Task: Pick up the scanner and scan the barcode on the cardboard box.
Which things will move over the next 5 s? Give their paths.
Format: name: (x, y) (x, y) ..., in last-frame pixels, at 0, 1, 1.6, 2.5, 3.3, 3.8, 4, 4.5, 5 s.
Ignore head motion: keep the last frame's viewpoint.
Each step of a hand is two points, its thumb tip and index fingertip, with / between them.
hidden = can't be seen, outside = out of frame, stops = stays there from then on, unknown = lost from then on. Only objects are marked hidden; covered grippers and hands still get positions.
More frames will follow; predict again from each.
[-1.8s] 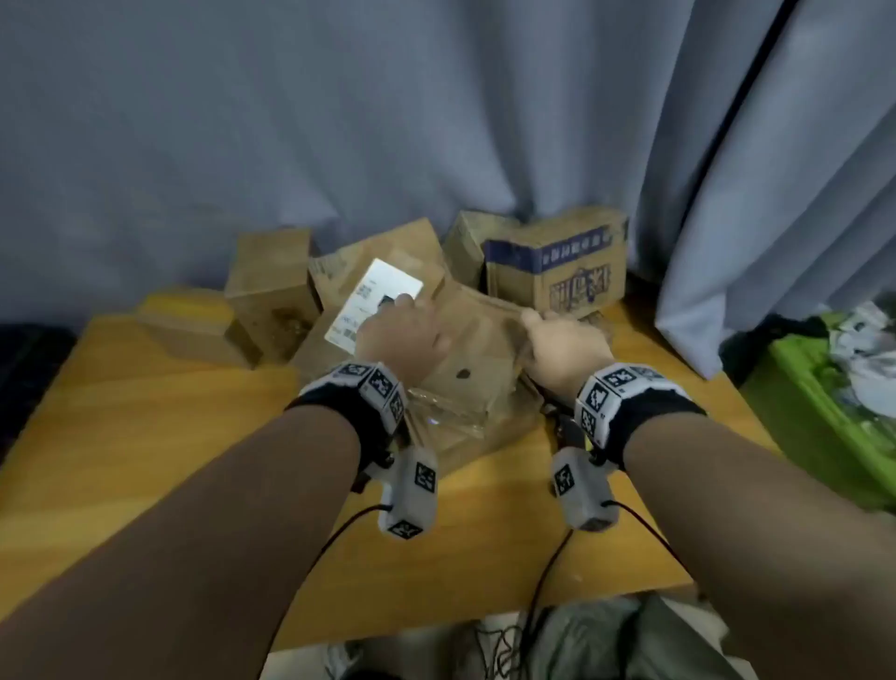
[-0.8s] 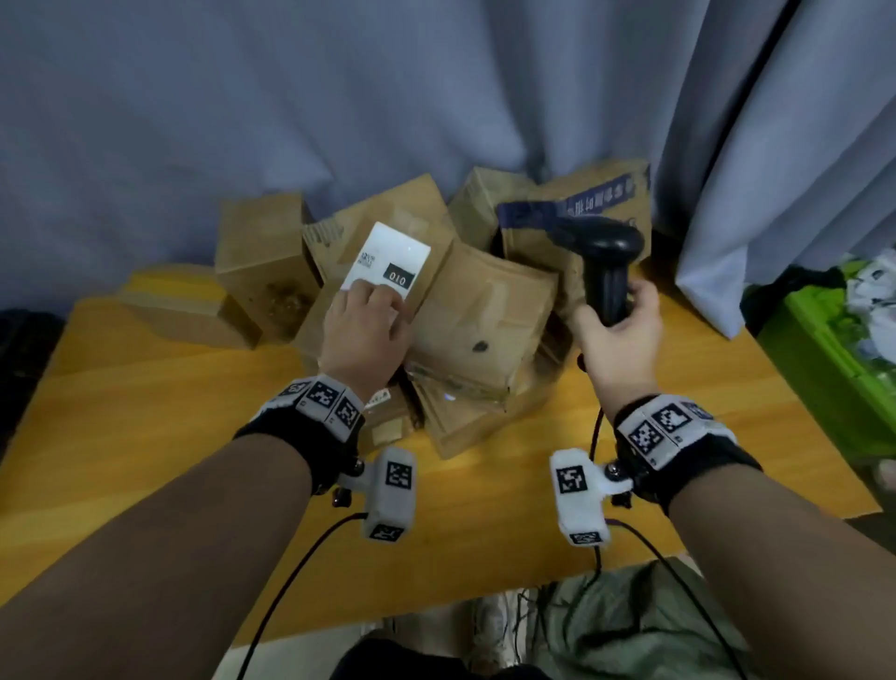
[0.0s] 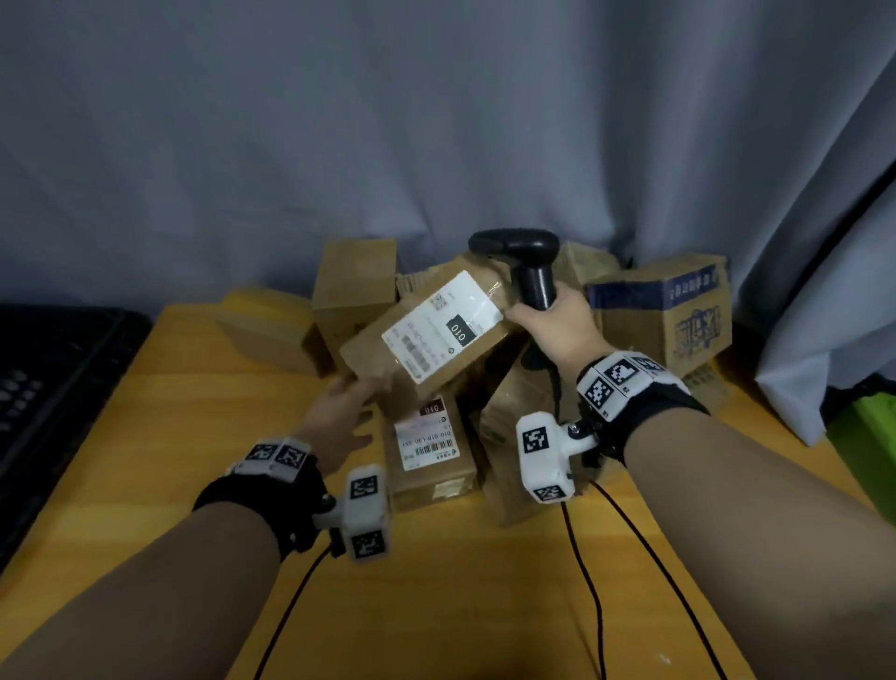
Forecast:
black handheld barcode scanner: (529, 269) (465, 267) (473, 202) (394, 254) (383, 236) (370, 259) (367, 268) (374, 255) (375, 223)
flat cardboard box with 010 label: (428, 334) (354, 354) (361, 289) (328, 254) (323, 261) (323, 252) (324, 250) (324, 258) (339, 272)
left hand: (385, 372)/(375, 371) (306, 232)/(322, 228) (310, 282)/(324, 290) (314, 263)/(314, 269) (309, 274)/(309, 278) (306, 273)/(302, 276) (308, 274)/(304, 268) (313, 277)/(306, 276) (326, 278)/(324, 286)
right hand: (507, 307)/(520, 297) (408, 301)/(411, 282) (419, 230)/(427, 229) (357, 265)/(366, 291) (352, 250)/(358, 274) (337, 275)/(354, 298) (346, 286)/(356, 314) (342, 273)/(357, 301) (333, 227)/(354, 248)

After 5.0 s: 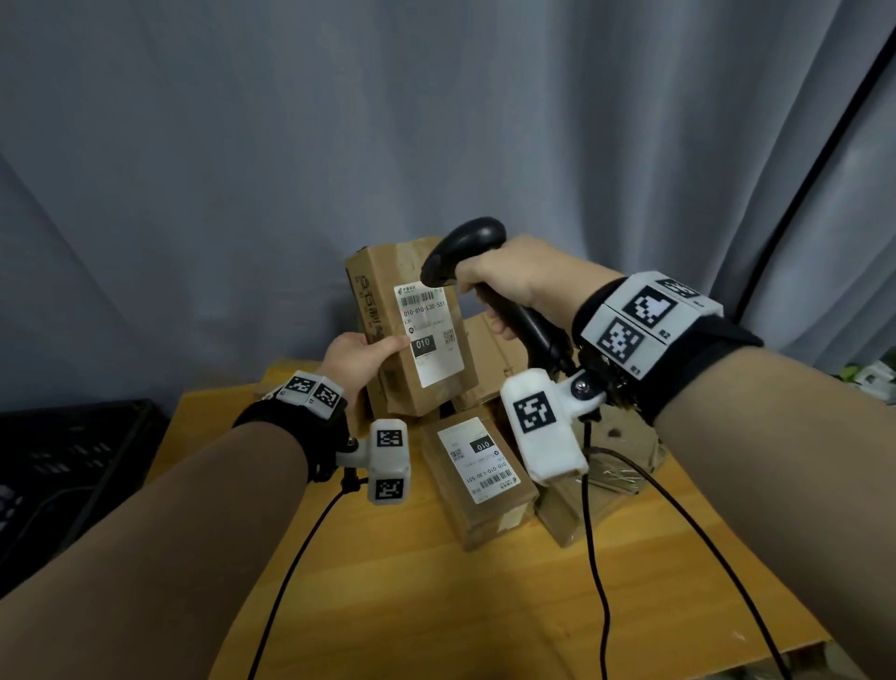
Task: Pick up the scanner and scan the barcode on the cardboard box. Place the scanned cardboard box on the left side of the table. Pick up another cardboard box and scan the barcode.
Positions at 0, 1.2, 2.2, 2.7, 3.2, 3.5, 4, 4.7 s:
black handheld barcode scanner: (490, 278) (251, 384) (286, 386) (333, 366) (338, 379) (363, 354) (452, 333) (506, 309)
flat cardboard box with 010 label: (412, 328) (204, 378) (181, 408) stops
small cardboard box with yellow tape and 102 label: hidden (337, 394) (337, 394) (338, 406) (295, 417) (324, 374) (388, 324) (397, 315)
left hand: (407, 333)/(401, 342) (168, 393)/(174, 404) (209, 455)/(226, 423) (291, 400)/(295, 343) (249, 447)/(226, 397) (265, 423)/(234, 355) (350, 381)/(327, 315) (352, 300)/(336, 307)
right hand: (458, 284)/(471, 298) (232, 421)/(235, 412) (275, 405)/(284, 388) (315, 385)/(334, 370) (312, 391)/(327, 387) (329, 323)/(344, 340) (412, 303)/(411, 317) (469, 301)/(473, 302)

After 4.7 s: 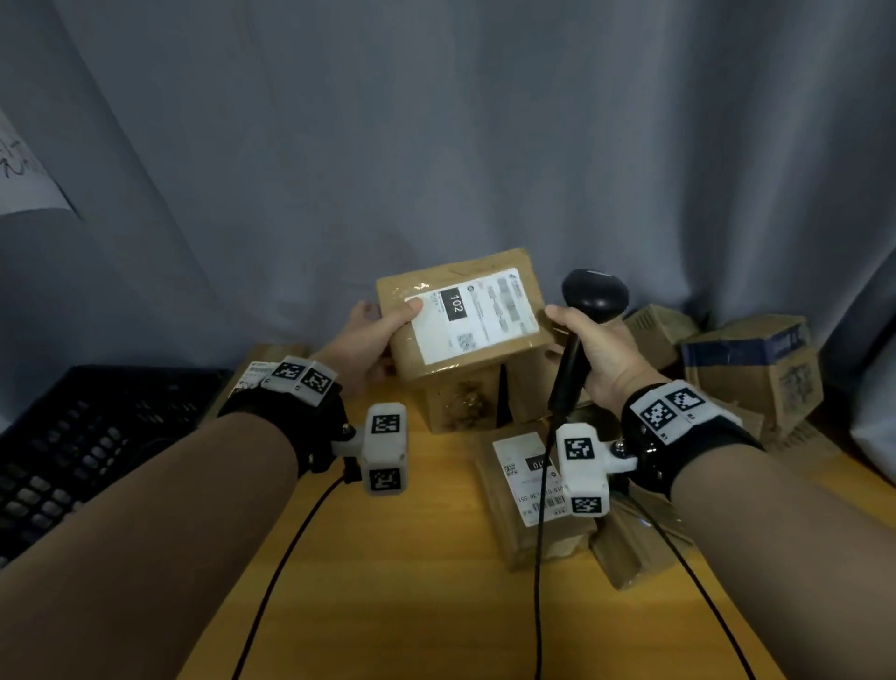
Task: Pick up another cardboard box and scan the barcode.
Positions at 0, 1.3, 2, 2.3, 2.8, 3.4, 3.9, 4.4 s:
black handheld barcode scanner: (584, 325) (549, 311) (522, 285) (506, 287) (496, 294) (527, 298) (500, 291) (502, 277)
small cardboard box with yellow tape and 102 label: (463, 315) (459, 335) (430, 323) (431, 327) (431, 329) (409, 338) (430, 339) (422, 335)
left hand: (420, 301)/(403, 305) (442, 343)/(438, 344) (420, 325)/(408, 329) (421, 328)/(410, 332) (421, 332)/(410, 337) (401, 341)/(383, 344) (414, 342)/(402, 345) (397, 338)/(371, 345)
right hand: (544, 313)/(548, 314) (514, 304)/(521, 310) (492, 298)/(496, 311) (474, 296)/(476, 307) (466, 304)/(467, 315) (491, 310)/(505, 322) (466, 302)/(479, 315) (469, 297)/(476, 302)

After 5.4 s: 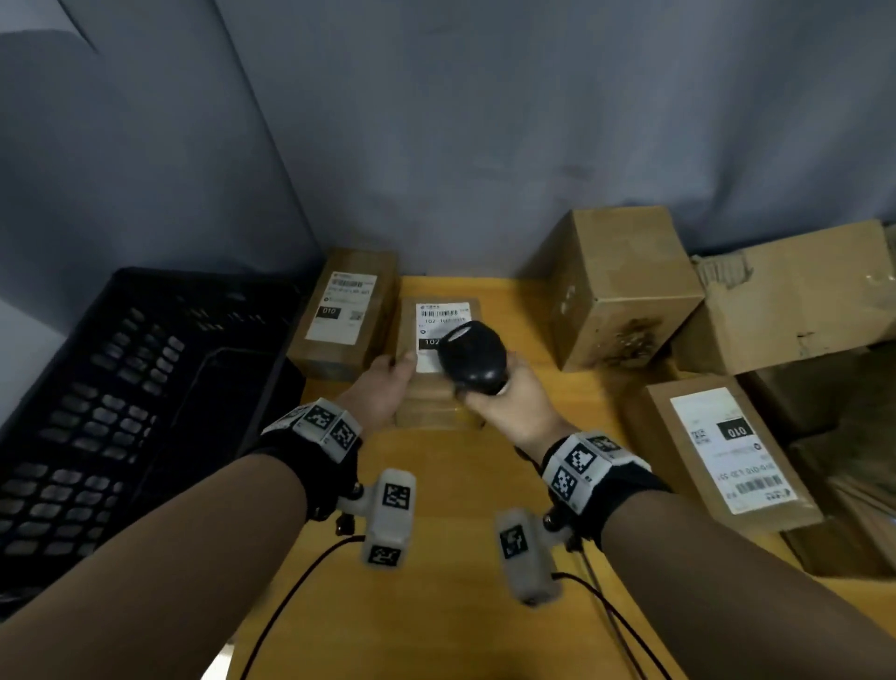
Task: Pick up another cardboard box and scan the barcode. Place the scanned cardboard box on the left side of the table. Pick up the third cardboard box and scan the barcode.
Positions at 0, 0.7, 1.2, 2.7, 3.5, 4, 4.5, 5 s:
black handheld barcode scanner: (475, 362) (433, 314) (534, 273) (712, 381) (674, 446) (676, 428) (728, 376) (736, 386)
small cardboard box with yellow tape and 102 label: (435, 359) (419, 300) (424, 292) (423, 301) stops
tall cardboard box with 150 label: (623, 286) (623, 286) (623, 286) (580, 363) (596, 447) (601, 442) (619, 457) (630, 471)
left hand: (415, 344)/(400, 358) (356, 361)/(349, 335) (445, 330)/(433, 309) (548, 390)/(506, 317) (556, 448)/(531, 422) (576, 447)/(536, 413) (572, 443)/(547, 445) (519, 356)/(501, 348)
right hand: (456, 390)/(469, 370) (435, 340)/(437, 324) (523, 301)/(534, 292) (677, 368)/(673, 380) (636, 485)/(642, 466) (629, 452)/(640, 435) (678, 358)/(695, 391) (688, 373)/(698, 407)

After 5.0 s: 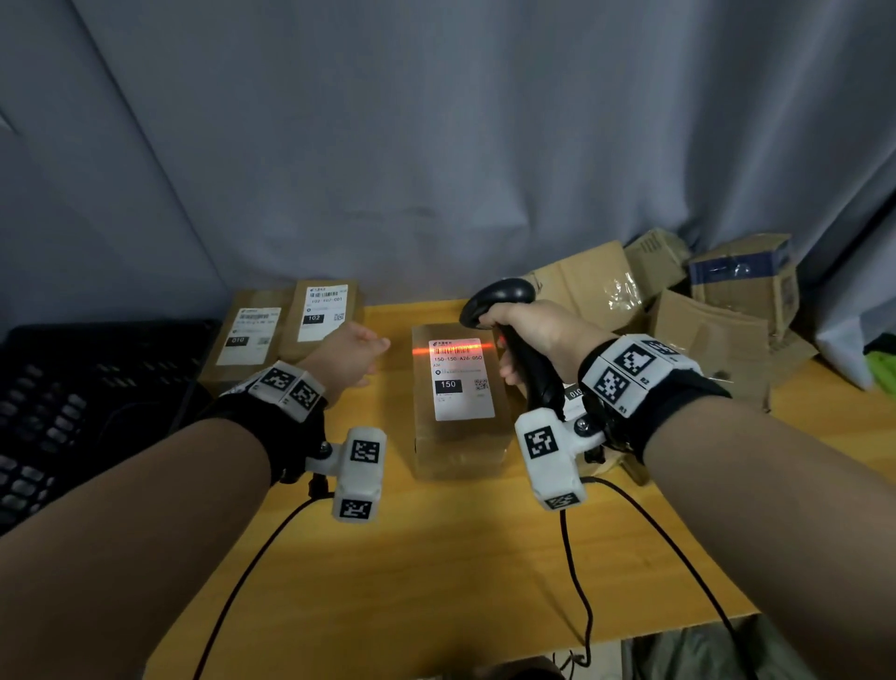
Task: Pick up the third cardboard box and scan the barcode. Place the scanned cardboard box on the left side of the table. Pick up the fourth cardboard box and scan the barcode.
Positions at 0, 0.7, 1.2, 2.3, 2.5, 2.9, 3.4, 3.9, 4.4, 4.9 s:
black handheld barcode scanner: (512, 322) (508, 363) (487, 340) (608, 230) (687, 219) (671, 243) (678, 235) (668, 287) (633, 352) (622, 352)
tall cardboard box with 150 label: (461, 394) (459, 391) (400, 333) (383, 301) stops
large clear-taped cardboard box with 150 label: (588, 286) (588, 286) (588, 286) (588, 286) (598, 287) (591, 290) (575, 271) (554, 310) (546, 338) (550, 336)
left hand: (386, 335)/(376, 336) (441, 415)/(430, 359) (417, 372)/(405, 312) (503, 297)/(475, 286) (556, 269)/(513, 298) (535, 258)/(506, 285) (507, 259)/(488, 270) (477, 262)/(494, 298) (504, 294)/(475, 321) (538, 301)/(477, 305)
right hand: (483, 319)/(495, 341) (489, 378)/(505, 367) (467, 345)/(482, 340) (579, 247)/(589, 238) (659, 232)/(665, 233) (643, 230)/(652, 239) (653, 222)/(650, 229) (639, 258)/(636, 279) (604, 372)/(611, 357) (610, 383)/(622, 341)

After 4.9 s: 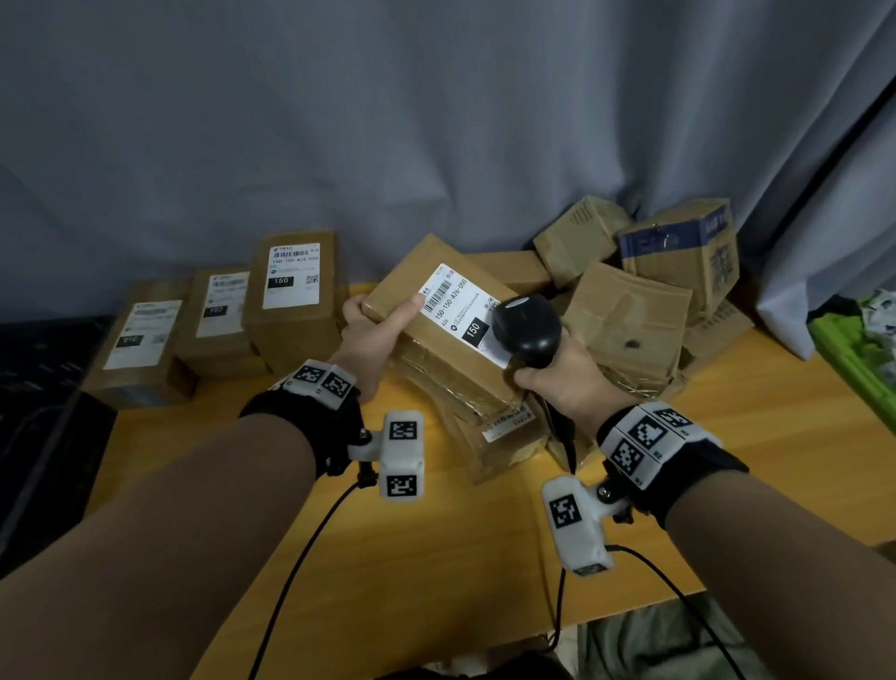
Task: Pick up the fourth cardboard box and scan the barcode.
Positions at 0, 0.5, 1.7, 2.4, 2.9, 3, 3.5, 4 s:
black handheld barcode scanner: (529, 339) (549, 286) (521, 217) (509, 226) (513, 220) (520, 207) (520, 178) (510, 247)
large clear-taped cardboard box with 150 label: (451, 325) (463, 294) (428, 264) (417, 277) (416, 281) (411, 281) (410, 272) (385, 261)
left hand: (427, 289)/(376, 293) (451, 268)/(394, 229) (407, 269)/(358, 247) (399, 280)/(349, 258) (396, 286)/(345, 268) (393, 284)/(343, 269) (394, 271)/(337, 262) (341, 252)/(346, 276)
right hand: (513, 375)/(532, 326) (511, 315)/(523, 301) (482, 228)/(501, 243) (468, 227)/(482, 251) (469, 222)/(489, 247) (476, 205)/(497, 234) (472, 172)/(497, 206) (459, 259)/(465, 257)

